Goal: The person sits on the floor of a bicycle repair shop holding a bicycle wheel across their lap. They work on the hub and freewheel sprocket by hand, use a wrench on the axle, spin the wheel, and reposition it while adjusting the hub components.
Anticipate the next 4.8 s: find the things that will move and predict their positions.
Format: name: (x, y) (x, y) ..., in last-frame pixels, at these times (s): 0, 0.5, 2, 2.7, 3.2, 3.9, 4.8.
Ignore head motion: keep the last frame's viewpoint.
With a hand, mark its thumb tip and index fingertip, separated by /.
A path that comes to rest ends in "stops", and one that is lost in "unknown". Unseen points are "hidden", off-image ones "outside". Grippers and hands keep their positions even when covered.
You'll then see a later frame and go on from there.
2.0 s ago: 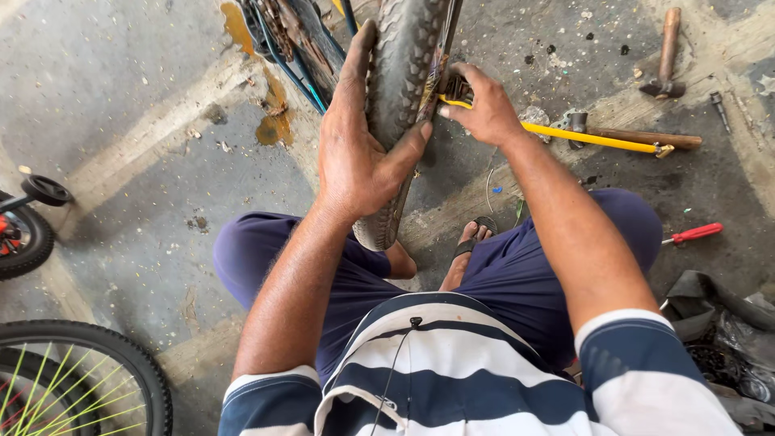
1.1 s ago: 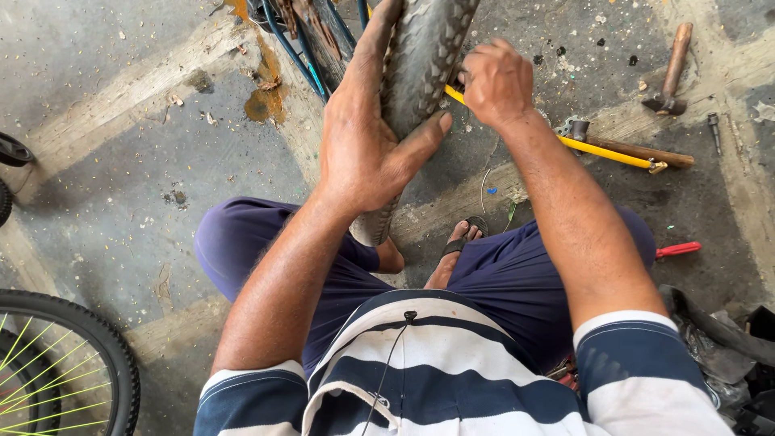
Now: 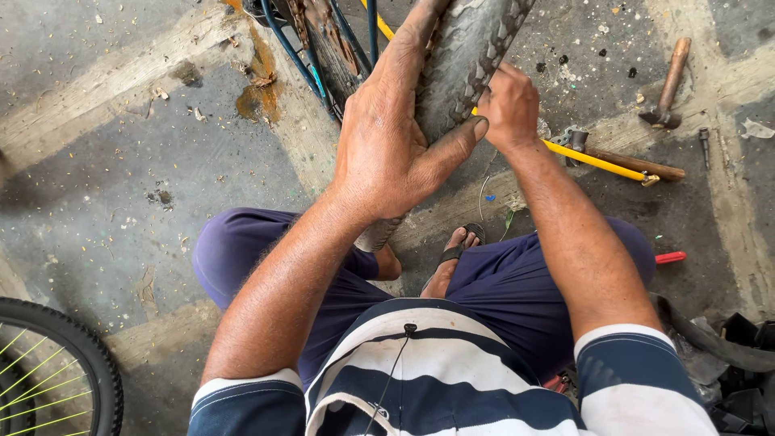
bicycle wheel with worn knobby tire: (454, 85) (443, 82) (450, 92) (419, 85) (416, 88) (405, 98) (396, 91)
left hand: (476, 128)/(424, 4) (456, 122)/(413, 12) (465, 154)/(401, 47) (444, 144)/(366, 47) (448, 134)/(368, 33) (438, 118)/(358, 23) (427, 114)/(341, 14)
right hand: (484, 84)/(482, 85) (473, 50)/(479, 50) (491, 14)/(495, 22) (479, 19)/(472, 9) (463, 53)/(470, 44) (485, 78)/(484, 58) (448, 135)/(446, 130)

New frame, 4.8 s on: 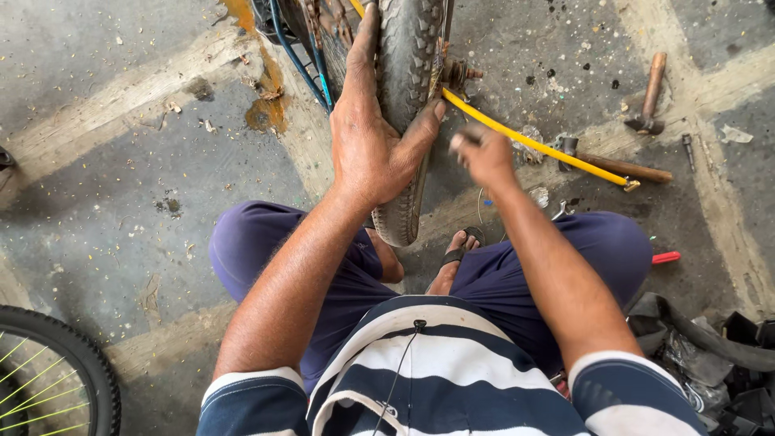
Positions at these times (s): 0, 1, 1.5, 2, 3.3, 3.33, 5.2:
bicycle wheel with worn knobby tire: (409, 85) (415, 89) (429, 87) (441, 78) (425, 75) (426, 73) (422, 91)
left hand: (435, 107)/(363, 18) (437, 114)/(366, 25) (455, 125)/(386, 30) (461, 148)/(393, 53) (445, 126)/(377, 26) (447, 127)/(379, 27) (145, 31)/(150, 18)
right hand: (451, 140)/(449, 136) (559, 75)/(560, 75) (470, 86)/(470, 81) (491, 48)/(490, 44) (530, 50)/(528, 46) (524, 52)/(523, 46) (421, 48)/(429, 1)

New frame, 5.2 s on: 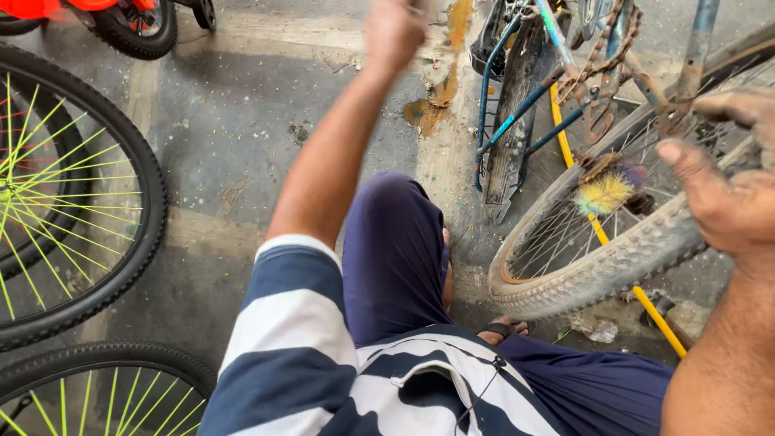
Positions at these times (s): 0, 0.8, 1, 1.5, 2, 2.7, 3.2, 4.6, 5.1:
bicycle wheel with worn knobby tire: (636, 188) (656, 186) (661, 187) (657, 188) (653, 190) (658, 183) (669, 179) (708, 287) (711, 287)
left hand: (421, 8)/(430, 2) (598, 214)/(644, 136) (602, 212)/(654, 136) (605, 211)/(660, 134) (608, 214)/(657, 134) (610, 213)/(660, 129) (620, 221)/(672, 139) (624, 215)/(620, 205) (603, 162)/(586, 164)
right hand: (667, 157)/(702, 127) (634, 184)/(640, 176) (609, 166)/(612, 160) (619, 184)/(632, 160) (650, 188)/(669, 164) (617, 160)/(640, 137) (618, 173)/(616, 162) outside outside

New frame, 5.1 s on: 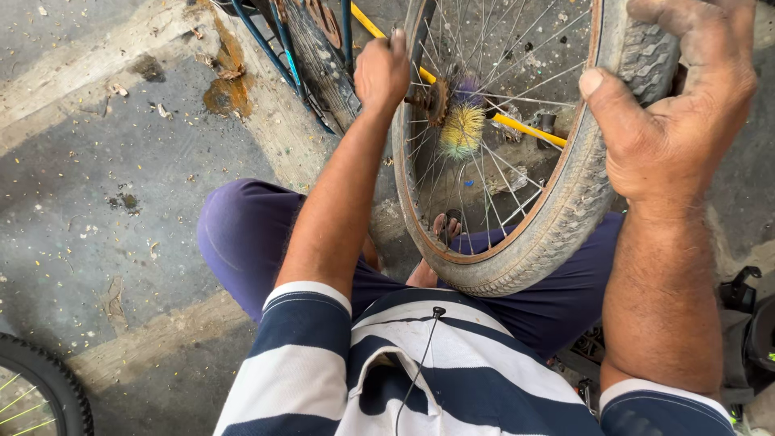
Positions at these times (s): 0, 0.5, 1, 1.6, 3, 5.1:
bicycle wheel with worn knobby tire: (521, 121) (514, 134) (519, 137) (522, 135) hidden (494, 141)
left hand: (406, 34)/(396, 45) (459, 73)/(464, 66) (445, 121)/(413, 73) (453, 124)/(402, 72) (410, 82)/(400, 94) (402, 83)/(390, 98)

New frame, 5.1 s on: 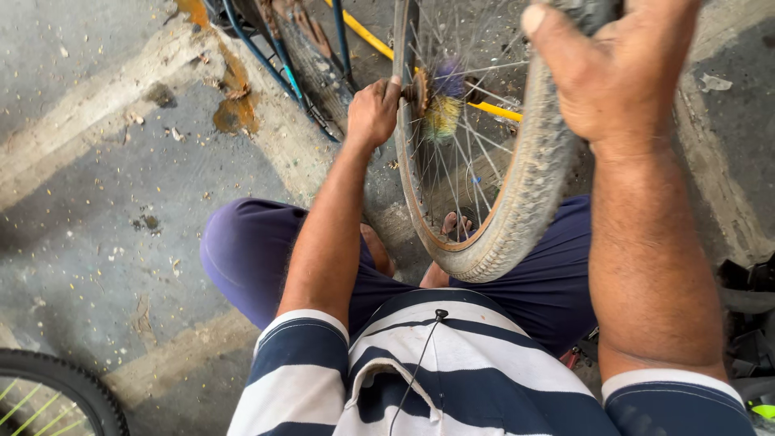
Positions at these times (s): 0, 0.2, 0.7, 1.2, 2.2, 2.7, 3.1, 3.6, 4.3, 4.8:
left hand: (399, 77)/(390, 95) (403, 78)/(393, 90) (396, 70)/(391, 96) (398, 73)/(391, 96) (401, 84)/(394, 84) (403, 99)/(402, 84) (411, 86)/(404, 82) (362, 67)/(353, 67) (414, 99)/(412, 83) (412, 100)/(405, 67)
right hand: (543, 20)/outside (538, 26)/outside (556, 27)/outside (555, 28)/outside (547, 28)/outside (545, 27)/outside (550, 24)/outside (559, 27)/(576, 7) (566, 28)/outside (571, 28)/(592, 6)

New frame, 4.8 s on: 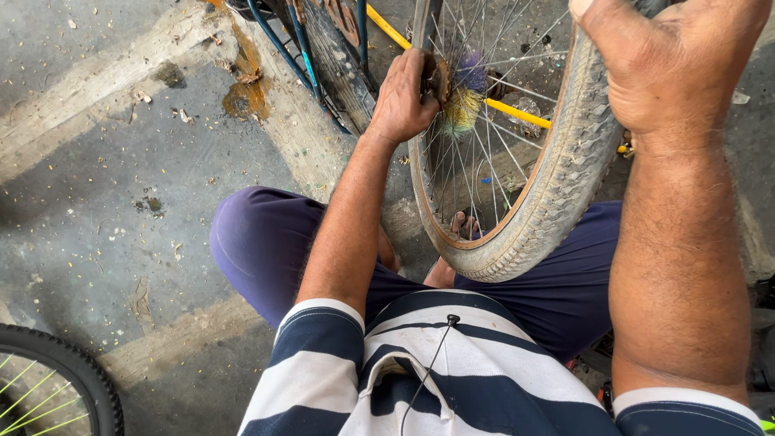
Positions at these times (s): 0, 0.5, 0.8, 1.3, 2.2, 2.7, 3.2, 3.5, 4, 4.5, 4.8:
left hand: (428, 93)/(423, 58) (435, 68)/(426, 68) (407, 53)/(411, 66) (437, 85)/(437, 73) (429, 90)/(423, 62) (429, 96)/(437, 79) (378, 44)/(371, 52) (438, 71)/(431, 68) (402, 37)/(397, 44) (435, 79)/(432, 69) (412, 46)/(413, 52)
right hand: (606, 25)/(630, 2) (605, 23)/(625, 9) (606, 22)/(620, 10) (609, 15)/outside (617, 11)/outside (613, 14)/outside (612, 7)/outside (618, 12)/outside (622, 12)/outside (618, 13)/(630, 2) (617, 15)/(627, 5)

